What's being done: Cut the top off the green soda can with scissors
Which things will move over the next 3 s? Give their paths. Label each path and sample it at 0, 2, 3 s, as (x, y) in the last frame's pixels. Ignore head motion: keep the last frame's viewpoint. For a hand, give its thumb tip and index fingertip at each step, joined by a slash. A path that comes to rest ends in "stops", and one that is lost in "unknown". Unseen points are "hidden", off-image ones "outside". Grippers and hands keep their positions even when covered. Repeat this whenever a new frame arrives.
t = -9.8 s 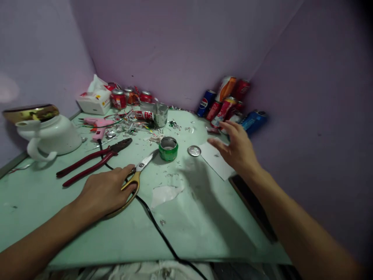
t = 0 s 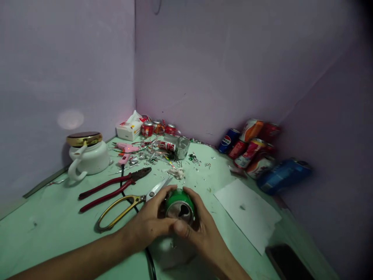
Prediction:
green soda can: (180, 208) (170, 210) (167, 206)
left hand: (181, 223)/(179, 189) (172, 201)/(171, 181) (170, 191)/(170, 191)
right hand: (177, 218)/(180, 188) (182, 210)/(176, 195) (172, 225)/(181, 195)

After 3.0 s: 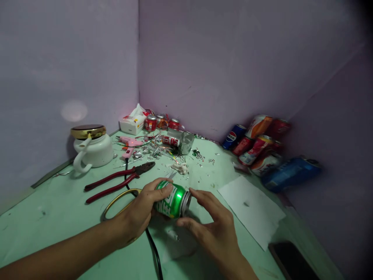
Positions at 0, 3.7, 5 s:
green soda can: (173, 201) (191, 209) (198, 199)
right hand: (177, 219)/(187, 190) (174, 229)/(187, 187) (183, 208)/(198, 184)

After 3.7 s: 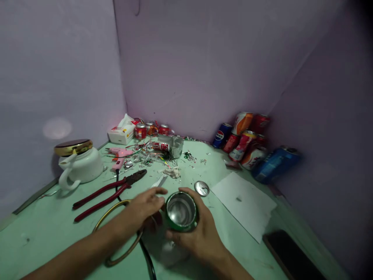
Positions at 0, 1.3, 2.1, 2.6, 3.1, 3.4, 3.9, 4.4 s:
green soda can: (181, 212) (189, 201) (190, 202) (191, 204) (191, 201) (191, 202) (192, 203) (191, 199)
gold-handled scissors: (129, 212) hidden (143, 210) (141, 212) (143, 208) (144, 209) (145, 212) (142, 204)
right hand: (165, 236)/(176, 191) (175, 213)/(188, 187) (180, 211)/(188, 188) (175, 214)/(183, 193) (182, 209)/(188, 189) (181, 210)/(187, 187) (180, 211)/(188, 190) (183, 208)/(188, 187)

